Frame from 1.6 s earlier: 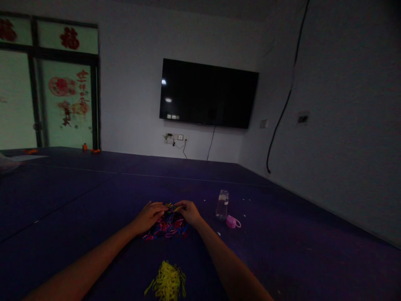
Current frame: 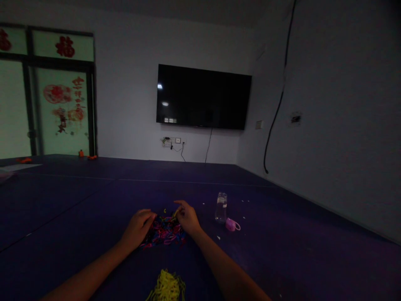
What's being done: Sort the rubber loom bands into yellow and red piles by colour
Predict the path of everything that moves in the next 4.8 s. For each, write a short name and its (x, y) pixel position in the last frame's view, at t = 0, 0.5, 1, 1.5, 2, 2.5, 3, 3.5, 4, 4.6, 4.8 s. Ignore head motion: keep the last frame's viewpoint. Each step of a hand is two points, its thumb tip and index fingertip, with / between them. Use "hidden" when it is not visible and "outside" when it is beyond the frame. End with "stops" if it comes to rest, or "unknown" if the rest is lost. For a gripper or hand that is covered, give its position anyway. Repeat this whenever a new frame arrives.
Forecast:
small bunch of yellow loom bands: (176, 213) (174, 216) (175, 215) (174, 215) (174, 216) (170, 216) (170, 216) (169, 260) (163, 277) hidden hidden
left hand: (154, 215)/(158, 218) (165, 221)/(169, 214) (165, 218)/(169, 216) (164, 219)/(168, 216) (164, 218)/(167, 223) (163, 221)/(168, 221) (161, 217)/(167, 216) (161, 211)/(162, 221) (162, 213)/(163, 223) (166, 216)/(161, 229) (166, 218)/(162, 229)
right hand: (178, 215)/(173, 205) (179, 214)/(174, 210) (180, 213)/(175, 210) (179, 213)/(174, 212) (178, 215)/(172, 212) (170, 218)/(164, 216) (174, 216)/(165, 215) (174, 258)/(160, 261) (177, 277)/(154, 274) (181, 222)/(172, 219) (180, 226)/(170, 223)

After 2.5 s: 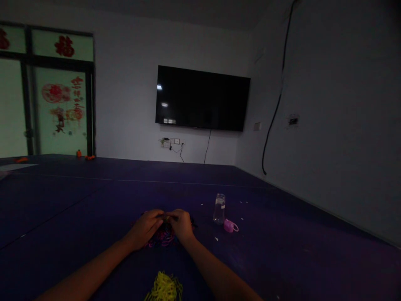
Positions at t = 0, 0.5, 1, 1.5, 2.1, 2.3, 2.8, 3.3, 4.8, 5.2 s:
small bunch of yellow loom bands: (169, 217) (168, 217) (167, 261) (161, 278) hidden hidden hidden hidden hidden hidden
left hand: (161, 222)/(167, 222) (160, 217)/(165, 217) (159, 212)/(161, 222) (160, 214)/(162, 224) (164, 217)/(160, 230) (164, 219)/(161, 230) (164, 219)/(161, 230) (164, 217)/(160, 230) (155, 214)/(159, 215) (155, 217)/(159, 222)
right hand: (169, 219)/(162, 217) (172, 217)/(164, 216) (172, 259)/(158, 262) (175, 279)/(152, 275) (179, 223)/(170, 220) (179, 227)/(168, 224) stops

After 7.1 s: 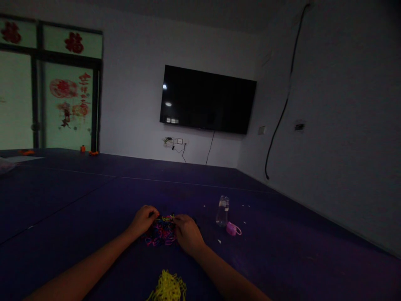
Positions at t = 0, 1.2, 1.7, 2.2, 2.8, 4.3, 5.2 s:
left hand: (157, 213)/(159, 218) (158, 216)/(160, 220) (162, 215)/(162, 220) (162, 219)/(165, 222) (162, 223)/(164, 229) (163, 216)/(168, 219) (167, 229)/(178, 227)

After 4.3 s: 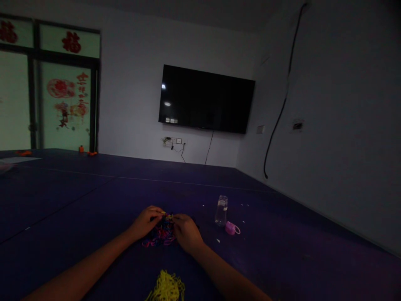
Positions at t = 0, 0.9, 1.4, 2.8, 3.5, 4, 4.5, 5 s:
few yellow loom bands: (167, 216) (175, 220) (175, 220) (162, 277) hidden hidden hidden hidden
left hand: (162, 216)/(167, 219) (166, 229)/(177, 226) (164, 232)/(175, 225) (159, 217)/(166, 219) (162, 223)/(169, 225) (162, 220)/(166, 224) (160, 219)/(165, 223) (165, 224)/(170, 221)
right hand: (176, 227)/(167, 226) (173, 222)/(172, 229) (173, 222)/(172, 227) (164, 274)/(161, 281) (173, 229)/(167, 222) (174, 227)/(170, 230) (171, 227)/(168, 219) (170, 229)/(167, 221)

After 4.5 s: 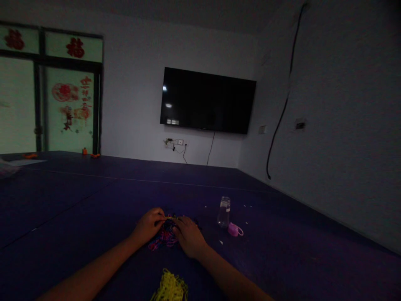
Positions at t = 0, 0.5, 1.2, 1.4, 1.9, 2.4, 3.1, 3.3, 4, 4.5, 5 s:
left hand: (163, 221)/(167, 224) (167, 225)/(173, 223) (168, 225)/(172, 229) (168, 223)/(170, 228) (169, 222)/(172, 227) (165, 214)/(169, 221) (166, 215)/(169, 222) (165, 213)/(168, 220) (164, 213)/(167, 222) (167, 217)/(167, 225) (163, 219)/(166, 222)
right hand: (174, 229)/(170, 221) (172, 231)/(169, 223) (176, 225)/(171, 220) (175, 227)/(170, 220) (174, 230)/(169, 224) (177, 221)/(169, 221) (174, 230)/(168, 225) (174, 230)/(168, 225) (173, 231)/(167, 225) (179, 219)/(171, 224) (176, 225)/(170, 227)

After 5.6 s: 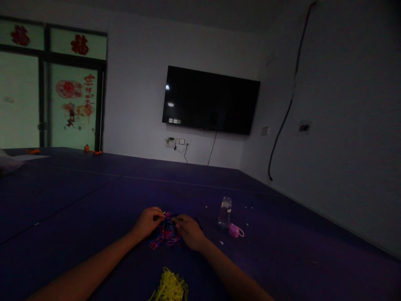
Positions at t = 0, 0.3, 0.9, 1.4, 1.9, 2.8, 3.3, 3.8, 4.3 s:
right hand: (177, 224)/(171, 223) (176, 223)/(171, 221) (177, 220)/(171, 221) (180, 218)/(175, 228) (182, 215)/(176, 219) (178, 221)/(174, 226) (174, 224)/(168, 226) (172, 222)/(166, 230) (176, 218)/(169, 223)

